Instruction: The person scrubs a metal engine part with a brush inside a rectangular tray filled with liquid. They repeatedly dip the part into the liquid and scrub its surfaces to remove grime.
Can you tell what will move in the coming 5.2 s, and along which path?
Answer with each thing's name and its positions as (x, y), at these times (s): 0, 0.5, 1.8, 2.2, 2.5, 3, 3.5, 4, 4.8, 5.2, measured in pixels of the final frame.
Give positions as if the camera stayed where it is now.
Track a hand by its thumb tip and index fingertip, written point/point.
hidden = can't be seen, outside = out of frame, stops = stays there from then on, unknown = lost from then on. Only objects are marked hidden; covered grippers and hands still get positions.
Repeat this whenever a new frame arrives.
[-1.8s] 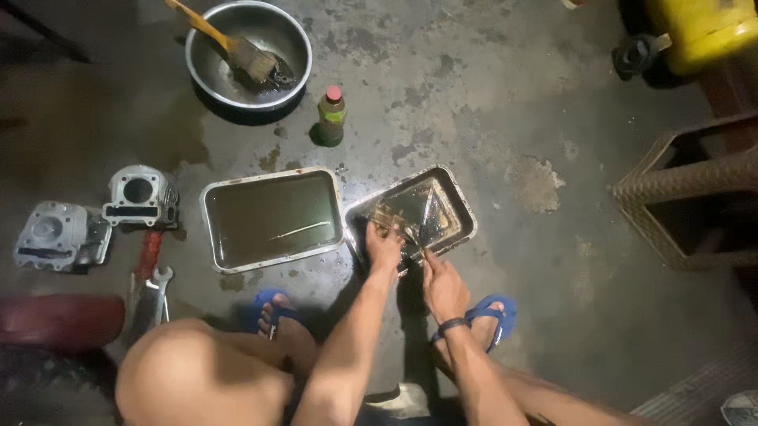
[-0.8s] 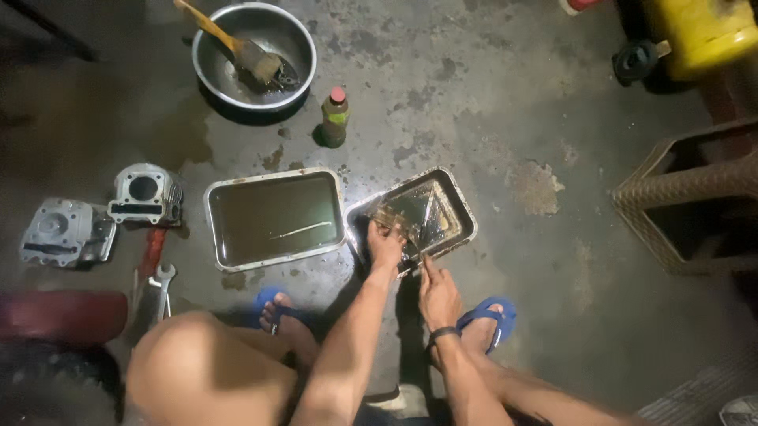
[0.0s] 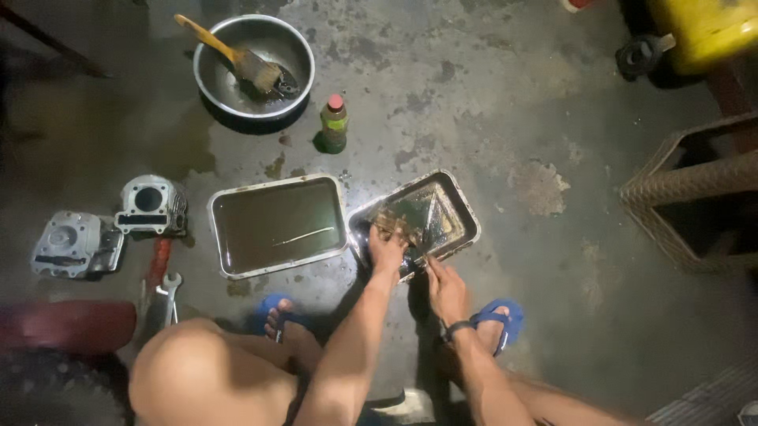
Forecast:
small thin scrubbing brush: (423, 253) (427, 246) (414, 247) (411, 246) (391, 228) (393, 227) (408, 230) (409, 232) (441, 235) (408, 250)
right hand: (430, 271)/(429, 258) (433, 266)/(433, 253) (430, 265)/(428, 256) (428, 262)/(425, 258) (398, 238)/(396, 234) (405, 238)/(405, 237) (420, 238)/(417, 234) (419, 238)/(417, 235) (448, 248)/(447, 242) (420, 268)/(419, 259)

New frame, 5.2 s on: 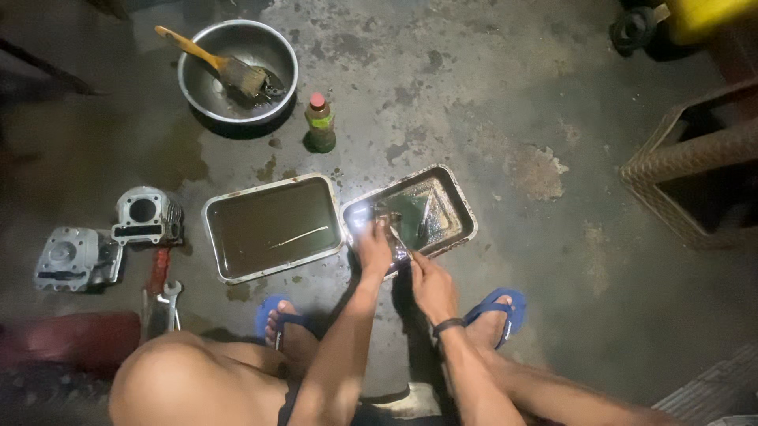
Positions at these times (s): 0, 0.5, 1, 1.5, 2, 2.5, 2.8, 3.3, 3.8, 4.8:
small thin scrubbing brush: (403, 245) (418, 240) (412, 234) (394, 257) (392, 244) stops
left hand: (380, 220)/(380, 226) (383, 220)/(385, 230) (389, 221)/(391, 224) (360, 221)/(365, 231) (368, 220)/(370, 232) stops
right hand: (415, 263)/(414, 253) (425, 253)/(425, 245) (423, 251)/(422, 244) (403, 274)/(400, 261) (399, 261)/(395, 251) (398, 269)/(397, 256) (396, 272)/(395, 261) (393, 262)/(393, 253) (395, 255)/(395, 244) (393, 263)/(393, 255)

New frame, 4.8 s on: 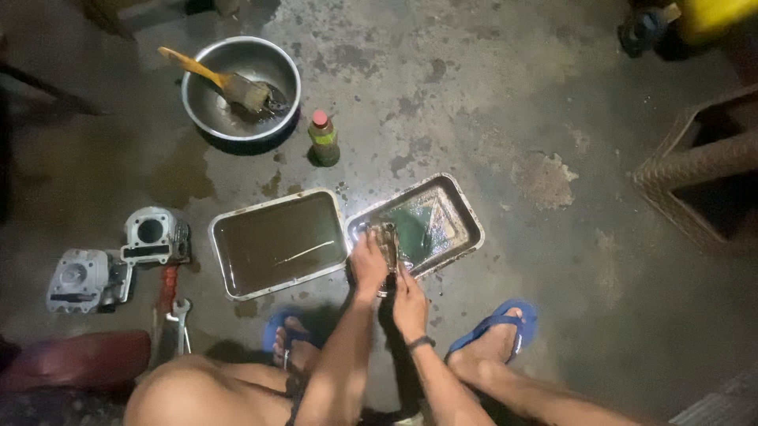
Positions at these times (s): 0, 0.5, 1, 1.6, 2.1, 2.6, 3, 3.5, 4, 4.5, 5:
small grimy metal engine part: (383, 240) (385, 239) (382, 240) (384, 240) (384, 238) (387, 239) (383, 239) (367, 238) (378, 232) (388, 227) (395, 224)
small thin scrubbing brush: (398, 258) (402, 255) (399, 258) (399, 255) (403, 261) (407, 261) (427, 247) (415, 257) (419, 261) (423, 254) (419, 253)
left hand: (371, 234)/(375, 246) (372, 236)/(376, 244) (369, 233)/(374, 244) (378, 236)/(381, 248) (375, 234)/(382, 246) (382, 233)/(384, 246) (371, 232)/(374, 245) (385, 240)/(350, 231) (393, 236)/(376, 220) (416, 239)/(394, 232) (417, 239)/(394, 230)
right hand: (399, 278)/(399, 270) (404, 271)/(403, 258) (402, 276)/(400, 266) (402, 274)/(401, 265) (410, 282)/(411, 269) (415, 283)/(414, 270) (433, 269)/(434, 261) (424, 274)/(422, 268) (427, 279)/(430, 264) (444, 270)/(433, 256) (441, 266)/(434, 258)

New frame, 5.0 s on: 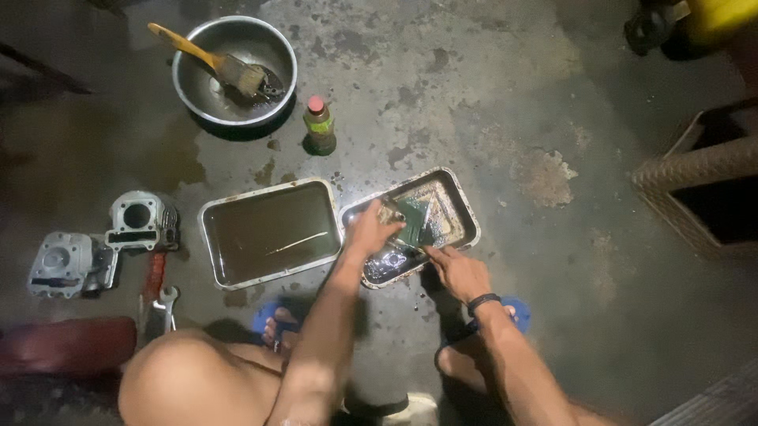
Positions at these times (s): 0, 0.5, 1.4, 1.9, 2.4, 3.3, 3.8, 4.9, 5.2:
right hand: (434, 260)/(427, 252) (434, 265)/(428, 254) (436, 259)/(429, 252) (432, 269)/(426, 263) (441, 273)/(432, 249) (432, 263)/(423, 260) (426, 267)/(421, 261) (424, 266)/(419, 261) (446, 248)/(427, 236)

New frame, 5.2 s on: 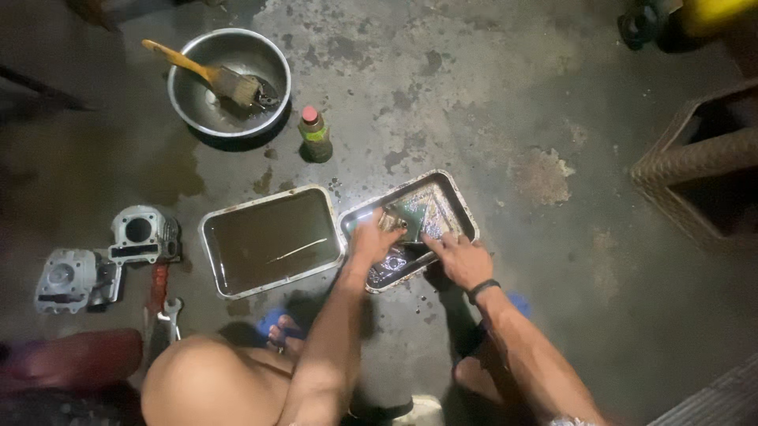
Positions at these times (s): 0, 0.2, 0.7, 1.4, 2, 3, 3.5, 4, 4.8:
small thin scrubbing brush: (416, 241) (411, 256) (418, 246) (407, 256) (412, 253) (411, 246) (414, 253) (412, 256) (418, 242)
left hand: (410, 235)/(389, 230) (408, 236)/(391, 230) (409, 235)/(388, 230) (412, 236)/(390, 232) (399, 228)/(377, 227) (407, 229)/(390, 225) (405, 223)/(385, 235) (403, 219)/(394, 232) (396, 214)/(386, 228)
right hand: (445, 251)/(425, 239) (423, 267)/(420, 268) (439, 264)/(425, 246) (419, 269)/(415, 265) (422, 272)/(422, 269) (427, 255)/(420, 249) (427, 261)/(425, 258) (429, 265)/(422, 261) (432, 250)/(425, 244)

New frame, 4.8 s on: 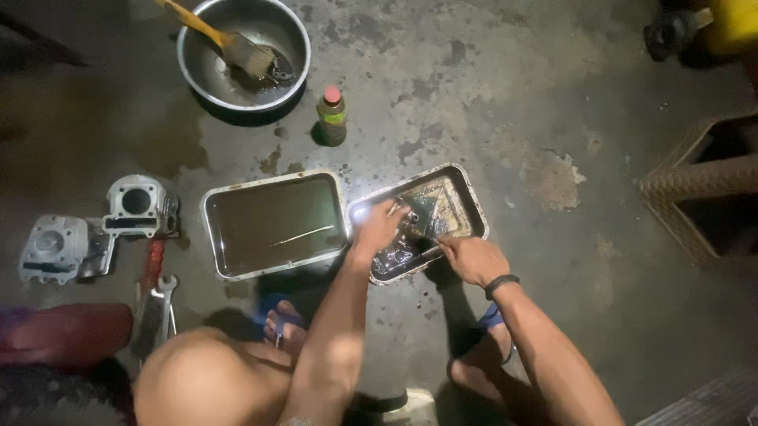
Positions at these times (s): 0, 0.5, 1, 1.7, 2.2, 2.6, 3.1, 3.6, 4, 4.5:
left hand: (409, 208)/(396, 221) (406, 207)/(393, 220) (405, 210)/(392, 223) (397, 201)/(390, 222) (396, 202)/(392, 224) (397, 205)/(391, 223) (399, 201)/(392, 218) (397, 201)/(389, 219) (391, 198)/(385, 211) (388, 198)/(386, 210)
right hand: (442, 247)/(434, 241) (439, 255)/(432, 248) (440, 253)/(433, 245) (438, 254)/(434, 253) (439, 254)/(436, 252) (442, 256)/(442, 259) (440, 254)/(436, 251) (442, 244)/(437, 237) (443, 244)/(434, 231) (437, 244)/(430, 234)

